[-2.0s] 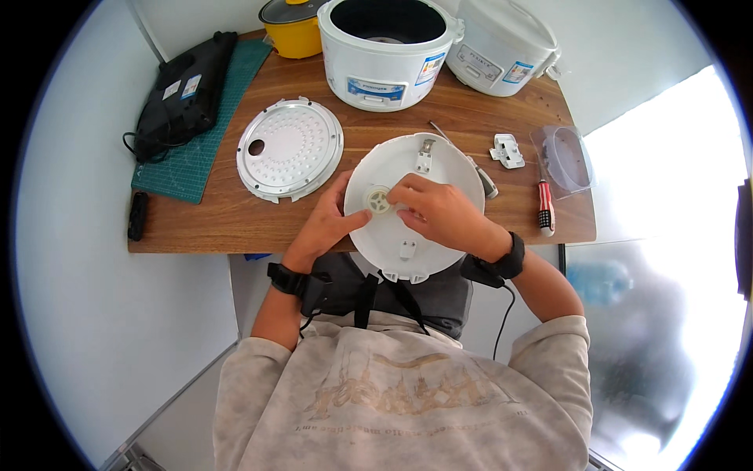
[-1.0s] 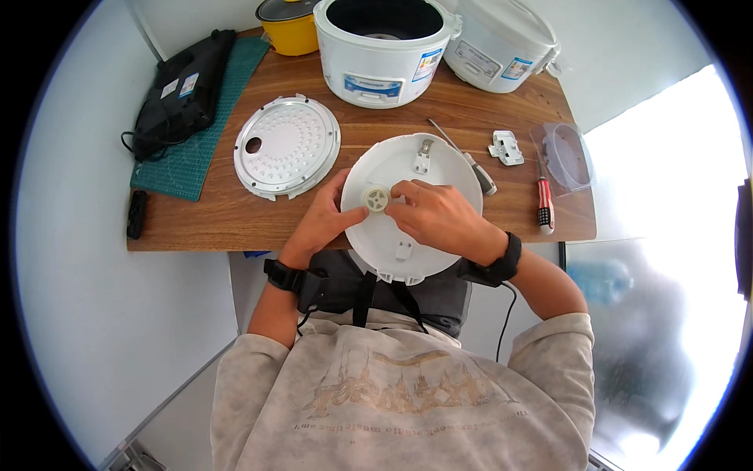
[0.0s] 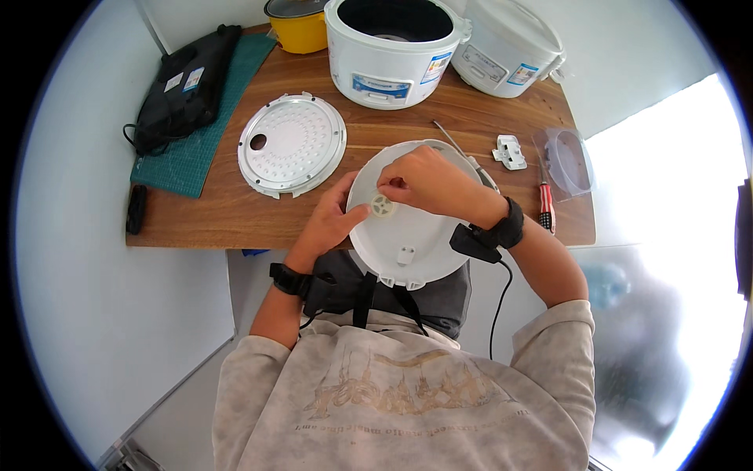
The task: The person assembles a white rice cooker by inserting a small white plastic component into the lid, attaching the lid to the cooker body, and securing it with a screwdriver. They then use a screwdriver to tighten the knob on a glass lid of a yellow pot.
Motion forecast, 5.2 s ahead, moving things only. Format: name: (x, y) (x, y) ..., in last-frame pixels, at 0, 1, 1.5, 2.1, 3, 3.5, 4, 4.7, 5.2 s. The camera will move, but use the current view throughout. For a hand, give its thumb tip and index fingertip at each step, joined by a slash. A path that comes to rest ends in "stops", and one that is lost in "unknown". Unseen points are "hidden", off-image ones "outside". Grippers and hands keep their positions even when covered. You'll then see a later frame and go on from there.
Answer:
white rice cooker outer lid: (415, 213) (417, 216) (417, 218) (417, 217) (408, 195) stops
small round white plastic steam valve: (381, 206) (383, 209) (385, 209) (383, 211) (373, 192) stops
left hand: (370, 210)/(372, 176) (371, 210)/(375, 176) (373, 213)/(377, 176) (370, 211)/(377, 177) (363, 190)/(361, 167) (361, 197)/(350, 178) (363, 193)/(352, 172) stops
right hand: (388, 190)/(391, 188) (385, 188)/(396, 185) (382, 193)/(388, 189) (375, 192)/(387, 189) (493, 243)/(494, 235) (470, 218)/(464, 201) (467, 212)/(458, 196) stops

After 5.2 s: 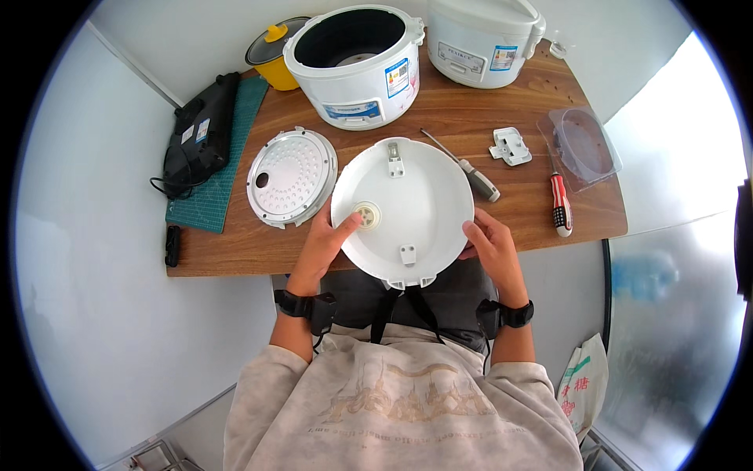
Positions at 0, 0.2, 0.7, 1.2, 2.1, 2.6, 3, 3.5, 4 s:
white rice cooker outer lid: (402, 210) (404, 211) (408, 213) (407, 213) (409, 211) (407, 210) (406, 210) (404, 210) (417, 287)
dimpled round inner lid plate: (292, 177) (292, 177) (292, 177) (292, 177) (292, 177) (295, 179) (272, 191) (252, 176) (378, 198)
left hand: (359, 214)/(354, 192) (353, 215)/(352, 195) (361, 223)/(357, 193) (363, 228)/(355, 191) (284, 199)/(263, 180) (266, 190)/(247, 177) (234, 200)/(235, 184) (218, 225)/(201, 199) (345, 278)/(375, 275)
right hand: (466, 222)/(457, 209) (468, 222)/(460, 207) (471, 220)/(462, 206) (472, 218)/(463, 206) (474, 217)/(462, 207) (472, 216)/(462, 204) (471, 217)/(461, 205) (472, 213)/(463, 199) (475, 246)/(458, 213)

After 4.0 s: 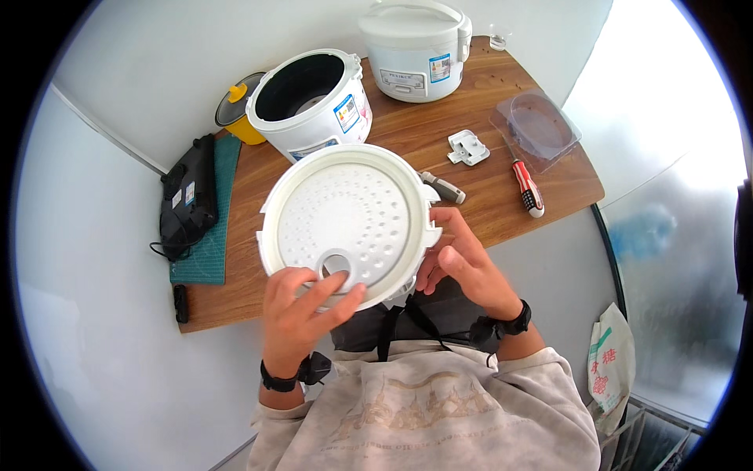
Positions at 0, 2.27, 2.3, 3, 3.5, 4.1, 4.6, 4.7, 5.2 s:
white rice cooker outer lid: (398, 293) (407, 285) (408, 285) (384, 234) stops
dimpled round inner lid plate: (347, 224) (363, 228) (364, 229) (378, 232) stops
small round white plastic steam valve: hidden (348, 253) (350, 254) (360, 256) (354, 247) (352, 245) (368, 255) stops
left hand: (335, 300)/(358, 291) (316, 253)/(318, 243) (317, 253)/(320, 245) (328, 252)/(324, 239) (324, 233)/(323, 222) (325, 228)/(321, 215) (335, 245)/(329, 239) stops
right hand: (438, 245)/(422, 220) (417, 199)/(437, 202) (417, 200)/(439, 206) (430, 201)/(456, 217) (437, 208)/(461, 230) (429, 208)/(448, 202) (432, 192)/(447, 188) stops

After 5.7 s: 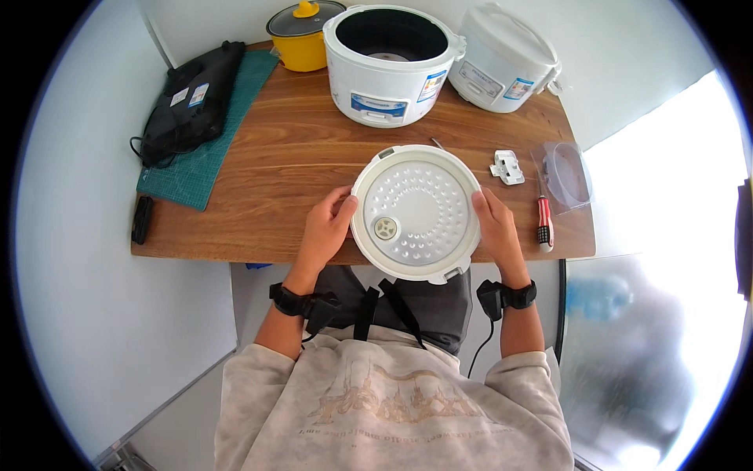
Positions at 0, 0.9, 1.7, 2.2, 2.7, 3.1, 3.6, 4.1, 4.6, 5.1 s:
white rice cooker outer lid: (416, 213) (406, 204) (393, 209) (422, 235) (411, 249) (412, 253) (414, 253) (383, 220) (389, 218) (382, 225)
dimpled round inner lid plate: (416, 213) (406, 205) (390, 221) (417, 257) (409, 264) (411, 265) (413, 263) (382, 223) (387, 222) (376, 228)
small round white plastic steam valve: (385, 228) (373, 220) (381, 247) (399, 270) (374, 281) (374, 286) (374, 284) (351, 255) (364, 260) (355, 253)
left hand: (352, 199)/(352, 187) (339, 194)/(339, 180) (337, 252)/(325, 204) (346, 267)/(343, 222) (334, 235)/(335, 210) (355, 234)/(350, 219) (363, 225)/(353, 217) (298, 187)/(318, 193) (304, 203)/(317, 200) (296, 187)/(319, 176)
right hand: (476, 193)/(472, 194) (443, 259)/(437, 254) (461, 245)/(456, 225) (471, 254)/(474, 217) (471, 248)/(471, 224) (472, 240)/(475, 232) (471, 236)/(477, 235) (438, 262)/(439, 230) (459, 248)/(448, 232) (441, 249)/(417, 220)

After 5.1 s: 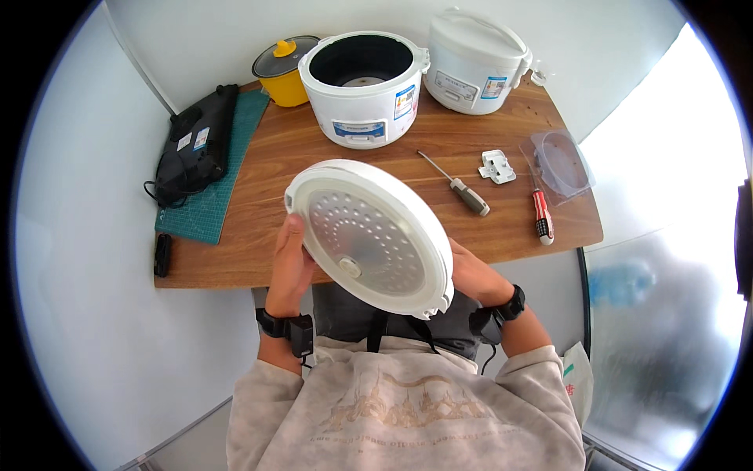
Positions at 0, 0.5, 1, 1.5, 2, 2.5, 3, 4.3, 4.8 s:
white rice cooker outer lid: (372, 238) (410, 229) (525, 56) outside outside (511, 80) (521, 100) (526, 110) (520, 96)
dimpled round inner lid plate: (366, 241) (402, 228) (522, 52) outside outside (511, 79) (521, 98) (526, 107) (520, 94)
small round white plastic steam valve: (349, 267) (368, 253) hidden hidden hidden (493, 45) (507, 63) (511, 68) (504, 55)
white rice cooker body: (362, 89) (362, 89) (362, 89) (362, 89) (360, 91) (347, 141) stops
left hand: (291, 214)/(313, 201) (315, 183)/(347, 180) (314, 196)/(331, 198) (341, 146)/(339, 129) (392, 104)/(382, 93) (389, 178)/(380, 161) (395, 187)/(385, 170) (396, 189)/(386, 166) (394, 186)/(388, 164)
right hand: (425, 253)/(404, 229) (426, 258)/(413, 227) (522, 77)/(511, 71) outside (481, 12)/(477, 4) (506, 107)/(509, 88) (519, 129)/(515, 108) (519, 139)/(513, 117) (494, 134)/(506, 107)

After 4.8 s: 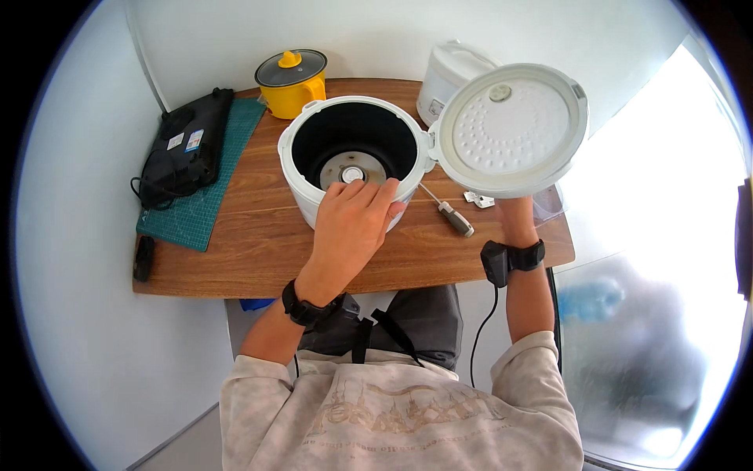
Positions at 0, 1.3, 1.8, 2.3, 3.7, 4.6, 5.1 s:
white rice cooker outer lid: (511, 131) (341, 132) (341, 138) (346, 138) (339, 114) stops
white rice cooker body: (353, 162) (349, 202) (349, 205) (350, 202) (344, 172) stops
left hand: (397, 206)/(394, 185) (275, 147)/(266, 130) (285, 159)/(268, 134) (288, 149)/(275, 129) (277, 207)/(284, 203) (366, 254)/(366, 248) (374, 264)/(376, 258)
right hand: (484, 164)/(496, 139) (390, 121)/(381, 98) (377, 125)/(359, 94) (392, 122)/(376, 87) (489, 187)/(490, 187) (431, 231)/(431, 230) (478, 208)/(476, 194)

